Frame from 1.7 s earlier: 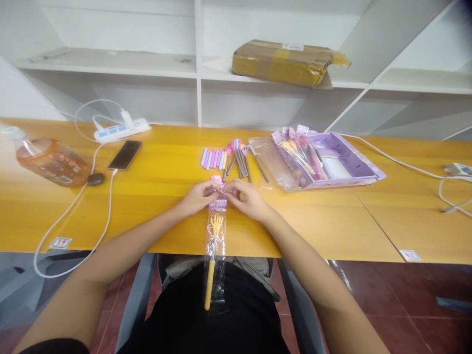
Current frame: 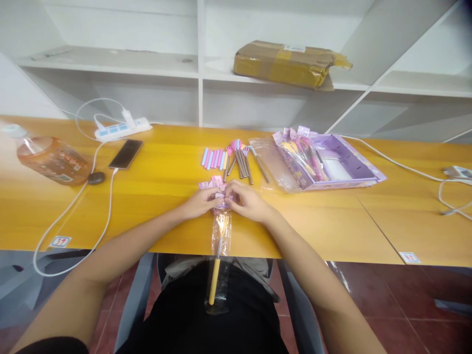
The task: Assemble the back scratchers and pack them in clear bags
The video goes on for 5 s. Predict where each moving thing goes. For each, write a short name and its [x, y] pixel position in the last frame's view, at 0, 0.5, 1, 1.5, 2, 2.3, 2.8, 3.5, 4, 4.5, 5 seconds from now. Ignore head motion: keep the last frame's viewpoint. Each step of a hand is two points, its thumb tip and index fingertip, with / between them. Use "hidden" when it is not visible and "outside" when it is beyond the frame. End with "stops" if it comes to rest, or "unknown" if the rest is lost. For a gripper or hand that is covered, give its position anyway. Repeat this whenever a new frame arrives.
yellow back scratcher in clear bag with header card: [219, 252] [219, 251] [219, 248] [222, 189] [322, 142] hidden hidden hidden hidden hidden hidden
light blue handle grip: [205, 157] [205, 157] [205, 157] [205, 157] [205, 157] [205, 157] [205, 157] [202, 157] [199, 157] [196, 164] [191, 164]
left hand: [228, 201]/[226, 200] [226, 200]/[226, 200] [227, 219]/[233, 198] [205, 171]/[201, 169] [211, 182]/[216, 188] [212, 184]/[217, 192] [209, 182]/[213, 185] [204, 174]/[206, 165] [198, 165]/[202, 161] [193, 170]/[196, 161] [192, 166]/[191, 166]
right hand: [226, 200]/[227, 199] [232, 205]/[221, 193] [233, 198]/[225, 191] [223, 202]/[226, 201] [324, 139]/[336, 125] [284, 148]/[280, 145] [249, 166]/[248, 163] [243, 169]/[237, 167] [244, 169]/[242, 165] [240, 170]/[243, 172] [246, 168]/[248, 166]

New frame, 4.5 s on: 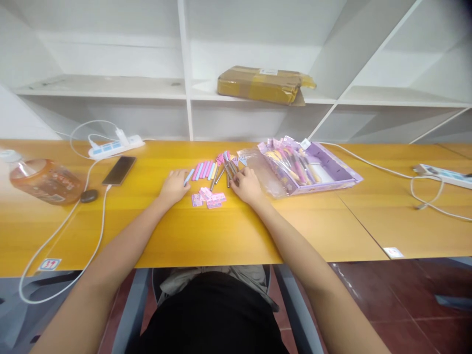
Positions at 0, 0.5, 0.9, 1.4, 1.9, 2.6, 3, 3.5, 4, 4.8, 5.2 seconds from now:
light blue handle grip: [189, 177] [184, 177] [196, 179] [205, 187] [209, 191] [210, 192] [210, 195] [209, 199] [208, 199] [201, 197] [204, 198]
telescopic metal scratcher rod with blue claw: [243, 165] [243, 168] [243, 169] [245, 156] [245, 170] [245, 187] [245, 189] [244, 190] [245, 187] [236, 185] [228, 190]
left hand: [186, 183]/[189, 174] [185, 179]/[185, 179] [192, 182]/[194, 184] [203, 189]/[205, 190] [206, 195]/[211, 190] [207, 196]/[216, 190] [209, 199]/[216, 192] [210, 201]/[216, 196] [213, 199]/[218, 195] [208, 195]/[209, 195] [201, 196]/[204, 197]
right hand: [231, 181]/[234, 182] [237, 179]/[238, 176] [241, 178]/[241, 178] [244, 169]/[240, 178] [229, 181]/[230, 182] [229, 184]/[227, 190] [227, 187]/[225, 193] [225, 189]/[224, 196] [247, 172]/[236, 184] [255, 165]/[255, 173] [237, 175]/[242, 182]

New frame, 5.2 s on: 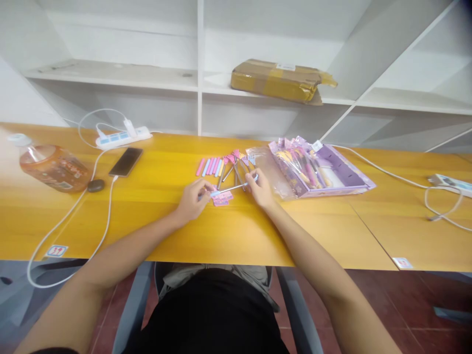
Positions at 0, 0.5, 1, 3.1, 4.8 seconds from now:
light blue handle grip: [212, 194] [210, 197] [210, 189] [119, 232] [162, 225]
telescopic metal scratcher rod with blue claw: [237, 187] [232, 191] [235, 184] [239, 243] [248, 238]
left hand: [208, 191]/[212, 193] [208, 193]/[212, 195] [218, 190]/[215, 193] [116, 216]/[110, 227] [151, 217]/[152, 223]
right hand: [246, 173]/[251, 180] [234, 181]/[239, 185] [237, 182]/[244, 185] [337, 239]/[337, 250] [316, 231]/[320, 248]

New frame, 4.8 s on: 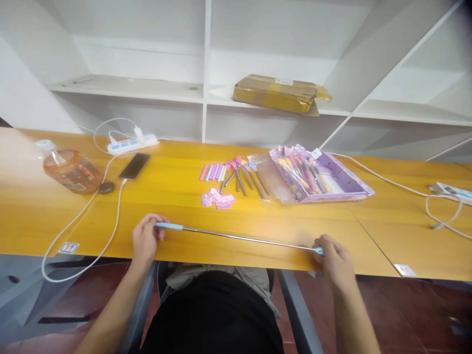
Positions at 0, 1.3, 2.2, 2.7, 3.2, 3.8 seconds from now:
light blue handle grip: [168, 225] [213, 252] [152, 239] [162, 234] [165, 240] [221, 253]
telescopic metal scratcher rod with blue claw: [249, 240] [244, 255] [254, 253] [264, 250] [261, 250] [245, 256]
left hand: [158, 217]/[159, 223] [216, 253]/[215, 254] [157, 240]/[160, 240] [164, 226]/[158, 238] [164, 226]/[156, 242] [216, 242]/[204, 258]
right hand: [316, 235]/[321, 252] [254, 240]/[259, 255] [343, 247]/[350, 267] [357, 246]/[357, 264] unknown

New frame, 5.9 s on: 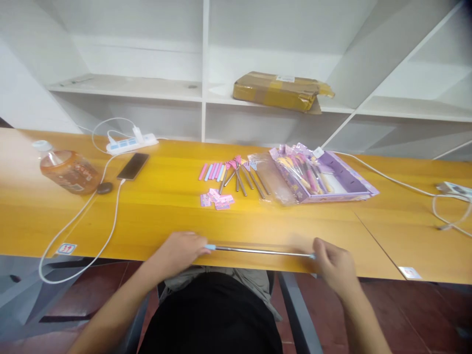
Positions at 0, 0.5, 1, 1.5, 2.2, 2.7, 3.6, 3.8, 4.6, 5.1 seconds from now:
light blue handle grip: [206, 247] [143, 263] [154, 244] [154, 244] [193, 244] [218, 238] [221, 240] [221, 240] [221, 240] [218, 222]
telescopic metal scratcher rod with blue claw: [263, 253] [260, 266] [260, 255] [259, 255] [243, 245] [238, 239] [246, 235] [246, 236] [246, 237] [234, 207]
clear plastic bag: hidden hidden hidden hidden hidden [275, 178] [271, 176] [271, 177] [271, 177] [235, 184]
left hand: [210, 249]/[199, 253] [145, 269]/[131, 271] [153, 226]/[150, 243] [152, 226]/[147, 242] [189, 230]/[180, 246] [219, 229]/[214, 237] [224, 241]/[216, 244] [224, 241]/[216, 244] [223, 241]/[216, 244] [221, 238]/[225, 236]

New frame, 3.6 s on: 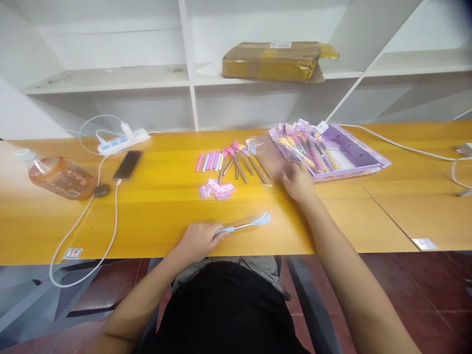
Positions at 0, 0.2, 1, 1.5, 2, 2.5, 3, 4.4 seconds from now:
light blue handle grip: [224, 231] [224, 232] [224, 232] [219, 214] [215, 211] [231, 223] [255, 236] hidden
telescopic metal scratcher rod with blue claw: [249, 224] [249, 225] [249, 226] [234, 197] [228, 190] [256, 205] [234, 226] [238, 231]
clear plastic bag: [271, 160] [271, 161] [271, 162] [230, 173] [188, 205] [198, 192] [178, 201] [199, 208]
left hand: [226, 232]/[220, 236] [227, 232]/[219, 236] [226, 233]/[220, 236] [223, 231]/[227, 228] [219, 221]/[222, 229] [222, 234]/[223, 244] [196, 212]/[199, 222] [210, 222]/[200, 225]
right hand: [282, 174]/[281, 166] [286, 174]/[285, 167] [285, 175]/[283, 175] [253, 205]/[246, 202] [244, 217]/[239, 212] [241, 213]/[235, 217] [250, 234]/[243, 232] [254, 236]/[253, 241]

